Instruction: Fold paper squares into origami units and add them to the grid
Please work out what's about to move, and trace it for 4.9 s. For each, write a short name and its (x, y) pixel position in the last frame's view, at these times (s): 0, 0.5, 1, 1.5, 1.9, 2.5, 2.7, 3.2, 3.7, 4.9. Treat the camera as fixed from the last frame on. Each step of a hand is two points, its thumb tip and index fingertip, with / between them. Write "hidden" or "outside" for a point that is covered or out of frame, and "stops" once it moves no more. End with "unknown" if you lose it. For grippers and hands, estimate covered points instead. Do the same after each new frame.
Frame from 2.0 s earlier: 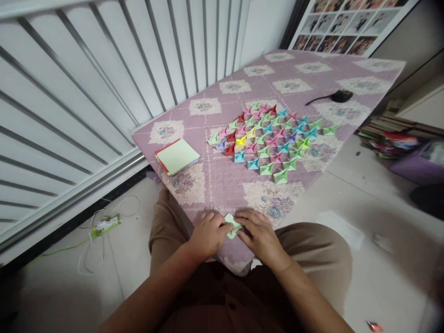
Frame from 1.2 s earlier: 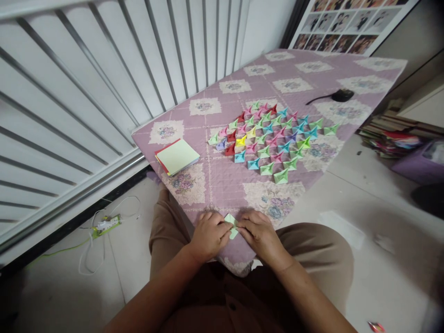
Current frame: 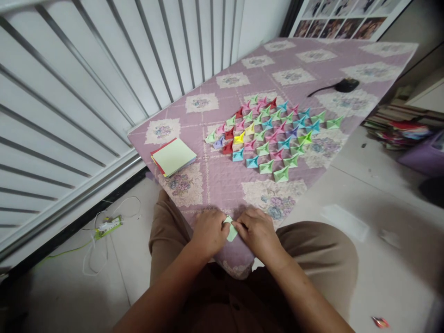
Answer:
left hand: (227, 223)/(223, 226) (220, 224)/(222, 220) (219, 223)/(221, 219) (219, 223)/(220, 219) (221, 225)/(223, 221) (224, 233)/(228, 226) (222, 233)/(228, 226) (214, 234)/(221, 229) (217, 229)/(219, 229) (220, 236)/(226, 226)
right hand: (233, 221)/(240, 227) (234, 221)/(239, 226) (233, 220)/(240, 227) (233, 221)/(240, 226) (234, 222)/(239, 224) (235, 223)/(237, 224) (236, 224)/(239, 225) (240, 224)/(245, 225) (240, 223)/(245, 225) (233, 245)/(229, 226)

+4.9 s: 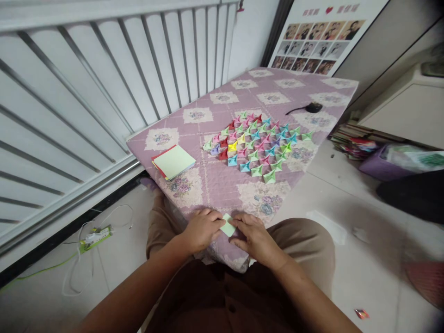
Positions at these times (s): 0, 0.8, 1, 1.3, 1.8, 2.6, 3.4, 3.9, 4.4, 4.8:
left hand: (220, 233)/(225, 223) (225, 231)/(225, 222) (223, 223)/(224, 223) (222, 222)/(222, 226) (220, 219)/(220, 221) (221, 221)/(220, 223) (220, 227)/(223, 223) (221, 234)/(228, 225) stops
right hand: (233, 240)/(229, 223) (234, 227)/(228, 222) (232, 224)/(229, 221) (233, 220)/(231, 225) (232, 218)/(231, 221) (234, 221)/(236, 226) (236, 226)/(229, 225) (239, 226)/(232, 221) (232, 236)/(224, 223) (226, 239)/(224, 223)

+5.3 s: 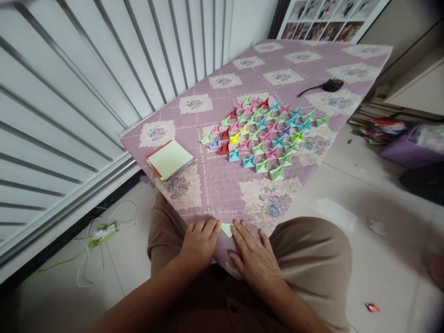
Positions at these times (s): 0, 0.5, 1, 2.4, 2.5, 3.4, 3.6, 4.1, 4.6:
light green folded origami paper: (227, 228) (228, 228) (229, 227) (229, 227) (229, 226) (225, 213) (223, 210) (220, 209) (219, 208)
left hand: (215, 237)/(220, 222) (215, 237)/(220, 223) (215, 236)/(220, 222) (222, 224)/(218, 223) (222, 223)/(218, 222) (223, 208)/(223, 213) (220, 205)/(221, 210) (220, 202)/(224, 206) (220, 211)/(224, 202)
right hand: (235, 248)/(230, 228) (237, 249)/(231, 228) (239, 245)/(234, 228) (234, 230)/(232, 223) (234, 228)/(232, 223) (230, 212)/(225, 212) (228, 215)/(226, 211) stops

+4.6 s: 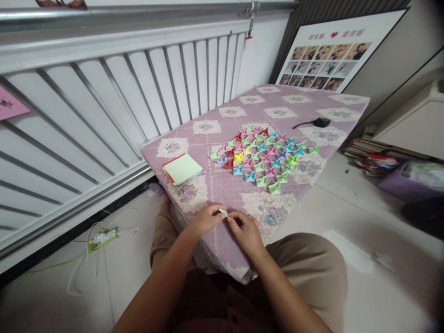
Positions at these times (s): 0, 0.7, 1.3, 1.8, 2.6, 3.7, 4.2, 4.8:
light green folded origami paper: (223, 213) (225, 215) (226, 214) (229, 216) (225, 222) (220, 221) stops
left hand: (224, 215)/(227, 209) (224, 217)/(228, 211) (225, 220)/(228, 208) (225, 219)/(228, 215) (219, 220)/(223, 219) (213, 221)/(218, 220) (212, 219)/(218, 218) (216, 220)/(219, 219)
right hand: (228, 217)/(227, 217) (230, 216)/(228, 218) (232, 215)/(230, 217) (233, 218)/(233, 221) (231, 221)/(229, 222) (224, 224)/(222, 222) stops

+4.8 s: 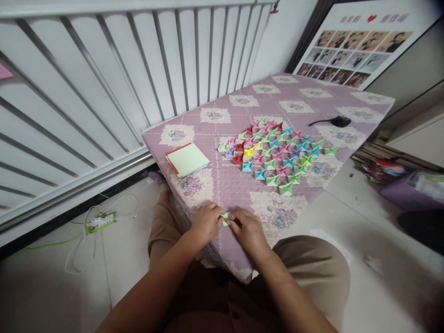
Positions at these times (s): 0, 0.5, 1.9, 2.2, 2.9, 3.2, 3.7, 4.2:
left hand: (222, 218)/(225, 217) (224, 222)/(224, 216) (224, 221)/(222, 216) (222, 221)/(221, 215) (220, 218)/(224, 217) (222, 221)/(224, 220) (226, 226)/(227, 224) (227, 226)/(226, 226)
right hand: (229, 220)/(231, 221) (228, 219)/(231, 221) (230, 210)/(234, 212) (232, 210)/(234, 213) (228, 225)/(225, 216) (230, 225)/(226, 216) (231, 226)/(225, 217) (233, 226)/(229, 223)

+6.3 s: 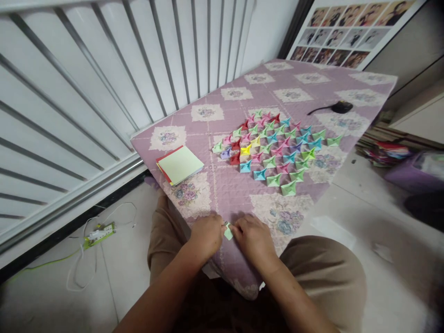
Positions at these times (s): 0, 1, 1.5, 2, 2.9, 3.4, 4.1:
left hand: (224, 226)/(220, 228) (224, 228)/(219, 226) (223, 229)/(220, 227) (223, 230)/(221, 228) (222, 229)/(221, 225) (228, 227)/(229, 224) (225, 227)/(228, 222)
right hand: (232, 225)/(238, 231) (233, 225)/(240, 229) (231, 224)/(242, 223) (232, 225)/(241, 222) (237, 228)/(242, 225) (237, 226)/(242, 225) (248, 221)/(249, 225)

